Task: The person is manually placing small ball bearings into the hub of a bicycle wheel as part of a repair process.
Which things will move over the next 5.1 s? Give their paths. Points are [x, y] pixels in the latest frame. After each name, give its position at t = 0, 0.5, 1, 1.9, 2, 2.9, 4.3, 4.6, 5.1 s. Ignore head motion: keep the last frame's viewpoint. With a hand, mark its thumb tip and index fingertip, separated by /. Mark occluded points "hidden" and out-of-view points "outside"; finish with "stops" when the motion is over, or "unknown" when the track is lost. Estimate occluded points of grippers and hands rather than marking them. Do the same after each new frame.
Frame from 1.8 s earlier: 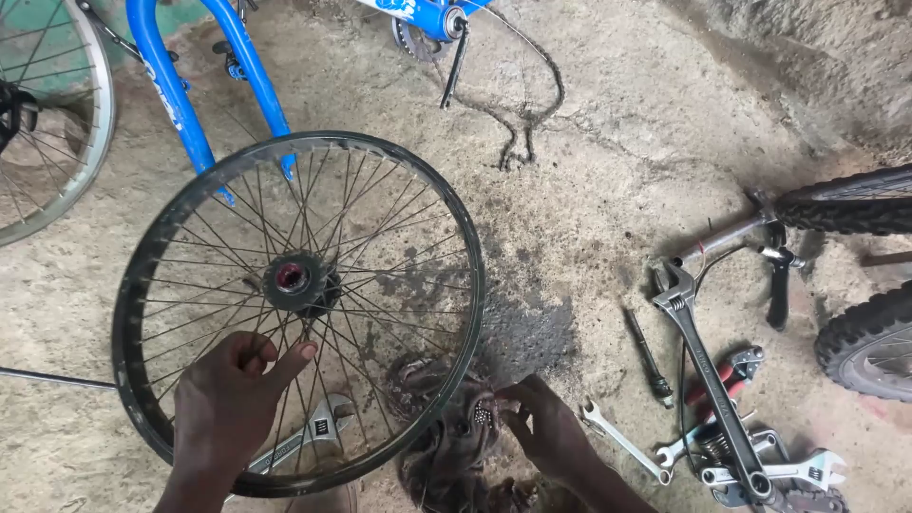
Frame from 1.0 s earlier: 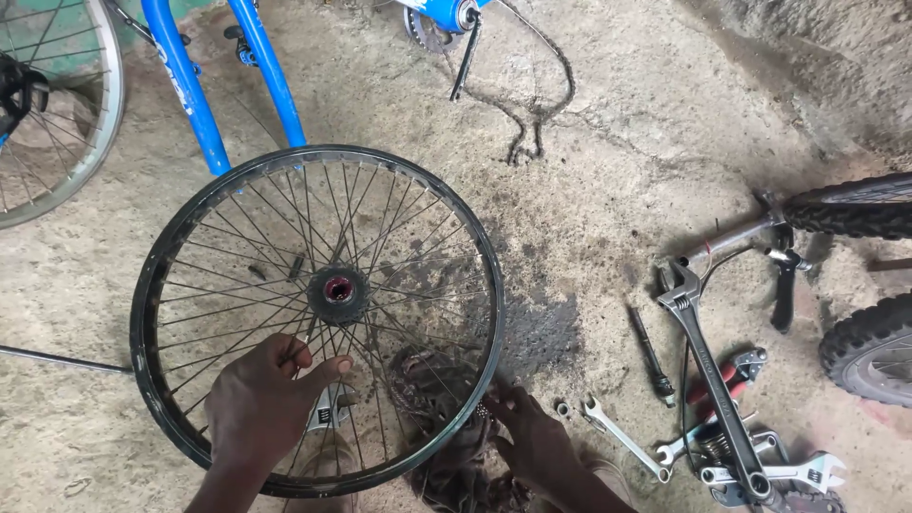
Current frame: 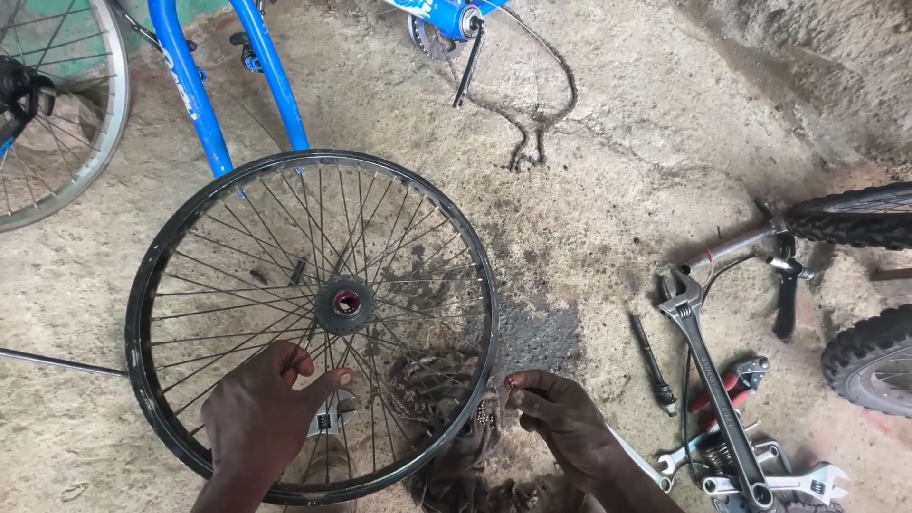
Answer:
black spoked bicycle wheel without tire: [314, 325] [360, 333] [410, 338] [420, 349] [419, 349] [452, 359] [402, 355] [406, 359] [388, 352]
left hand: [346, 374]/[300, 385] [374, 395]/[342, 401] [421, 424]/[382, 416] [431, 432]/[394, 427] [431, 432]/[394, 425] [444, 441]/[412, 420] [380, 376]/[383, 351] [384, 381]/[384, 362] [370, 374]/[371, 349]
right hand: [514, 398]/[512, 388] [507, 399]/[499, 377] [459, 433]/[454, 360] [448, 443]/[450, 379] [440, 443]/[443, 391] [461, 403]/[538, 310] [461, 461]/[458, 369] [454, 460]/[450, 367] [453, 458]/[447, 381]

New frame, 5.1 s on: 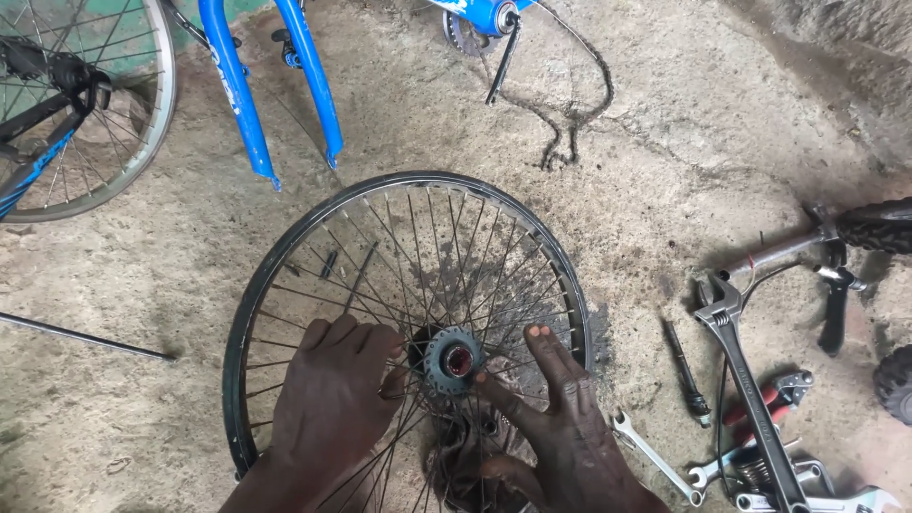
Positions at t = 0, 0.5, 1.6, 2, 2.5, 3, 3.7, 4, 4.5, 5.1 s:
black spoked bicycle wheel without tire: [410, 353] [420, 369] [398, 360] [307, 335] [320, 341] [322, 342] [328, 344] [332, 347] [334, 349] [337, 354]
bunch of small steel ball bearings: hidden hidden [504, 411] [504, 411] [504, 411] [504, 411] [513, 422] stops
left hand: [392, 374]/[394, 350] [402, 385]/[404, 368] [384, 369]/[381, 363] [313, 358]/[297, 333] [320, 361]/[306, 334] [323, 363]/[308, 334] [329, 367]/[315, 336] [330, 369]/[319, 337] [334, 370]/[321, 340] [335, 373]/[323, 343]
right hand: [472, 462]/[468, 385] [541, 406]/[464, 381] [524, 394]/[512, 380] [534, 425]/[512, 404] [518, 450]/[501, 406] [516, 442]/[502, 409] [524, 425]/[512, 428] [527, 423]/[514, 428] [523, 422]/[519, 433] [526, 425]/[517, 425]

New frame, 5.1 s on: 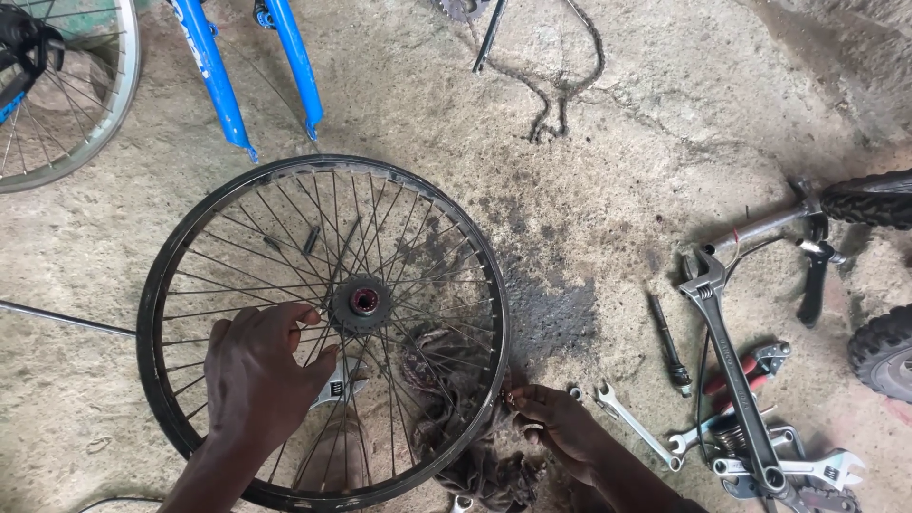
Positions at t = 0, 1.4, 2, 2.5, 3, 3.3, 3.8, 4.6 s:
black spoked bicycle wheel without tire: [325, 331] [330, 332] [328, 333] [328, 334] [328, 334] [328, 336] [327, 334] [412, 338]
bunch of small steel ball bearings: [510, 400] [512, 401] [509, 401] [507, 402] [504, 403] [504, 404] [515, 388] [467, 338]
left hand: [323, 350]/[310, 320] [327, 353]/[315, 320] [325, 354]/[315, 322] [327, 353]/[315, 323] [326, 355]/[316, 323] [329, 357]/[318, 323] [324, 355]/[313, 324] [416, 407]/[393, 395]
right hand: [518, 401]/[509, 401] [506, 413]/[510, 413] [514, 398]/[508, 410] [520, 396]/[501, 405] [511, 404]/[501, 406] [510, 399]/[500, 411] [534, 381]/[512, 390] [505, 367]/[468, 345]

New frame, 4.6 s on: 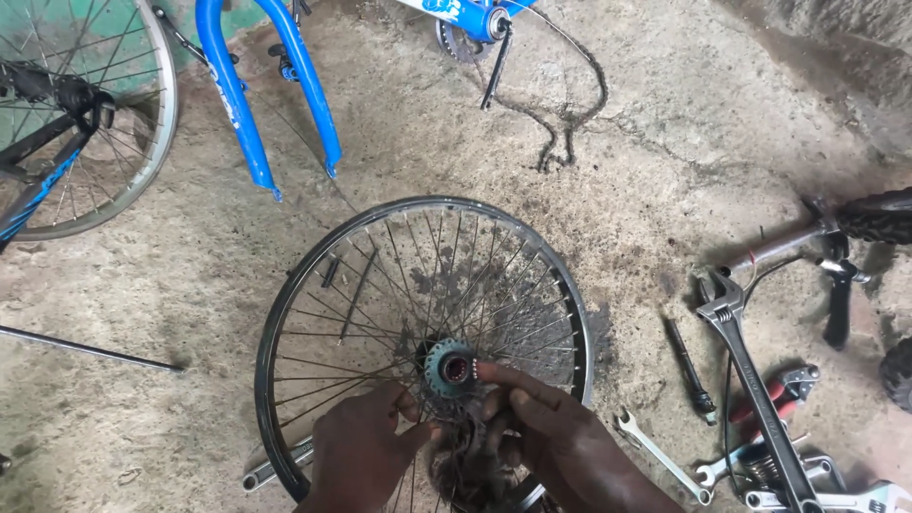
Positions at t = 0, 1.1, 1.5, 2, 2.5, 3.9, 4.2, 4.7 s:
left hand: [430, 437]/[407, 425] [443, 433]/[419, 419] [444, 434]/[420, 419] [438, 438]/[420, 418] [445, 443]/[421, 420] [450, 433]/[416, 419] stops
right hand: [516, 398]/[479, 375] [499, 406]/[470, 370] [493, 411]/[472, 371] [482, 418]/[475, 374] [466, 434]/[465, 387] [468, 457]/[465, 382] [469, 439]/[476, 359] [476, 434]/[470, 378]

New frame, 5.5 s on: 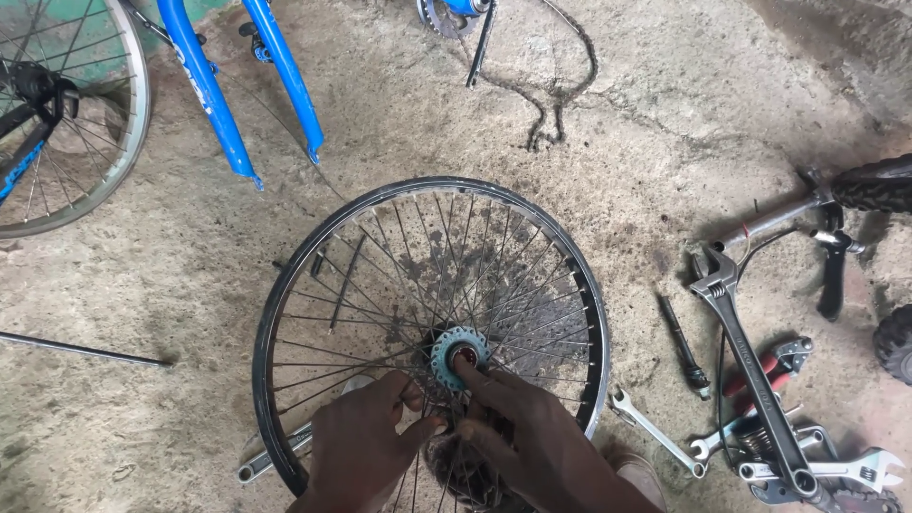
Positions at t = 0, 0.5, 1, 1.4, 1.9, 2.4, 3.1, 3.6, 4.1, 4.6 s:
right hand: [459, 425]/[459, 372] [481, 410]/[473, 365] [471, 422]/[459, 369] [486, 426]/[464, 377] [487, 416]/[468, 375] [488, 424]/[477, 389] [474, 415]/[469, 371] [486, 426]/[479, 387] [488, 422]/[484, 381] [484, 422]/[478, 389]

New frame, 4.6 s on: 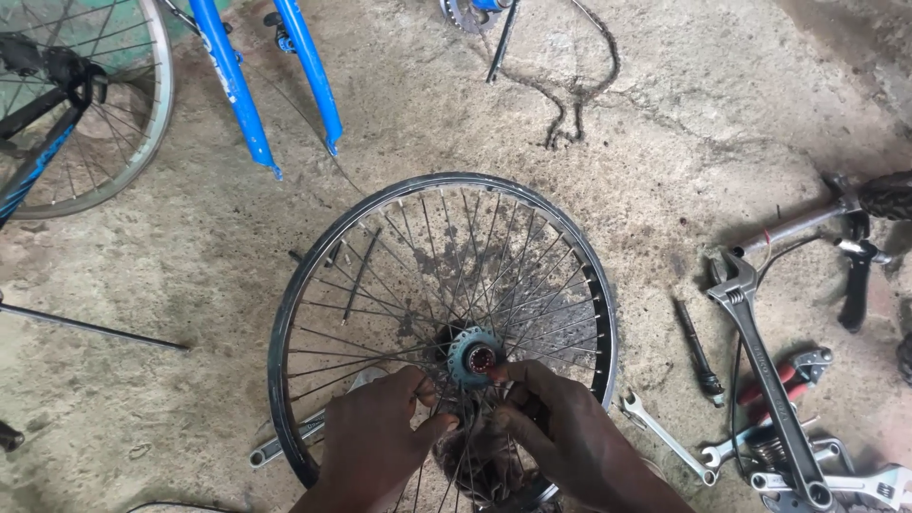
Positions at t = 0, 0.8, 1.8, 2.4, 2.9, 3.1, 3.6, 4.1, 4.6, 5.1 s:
black spoked bicycle wheel without tire: [443, 352] [441, 352] [446, 352] [447, 351] [448, 351] [446, 350] [446, 347] [487, 361] [530, 396] [498, 406]
left hand: [448, 425]/[424, 408] [448, 422]/[422, 407] [453, 424]/[426, 407] [454, 425]/[425, 407] [455, 424]/[426, 406] [453, 423]/[427, 405] [452, 418]/[422, 406] [504, 473]/[494, 417] [475, 446]/[509, 349] [441, 463]/[453, 377]
right hand: [497, 418]/[491, 386] [506, 409]/[490, 363] [497, 421]/[486, 361] [492, 424]/[481, 373] [497, 426]/[480, 359] [492, 425]/[479, 361] [510, 396]/[521, 351] [537, 369]/[577, 333] [586, 385]/[556, 335] [540, 388]/[514, 285]

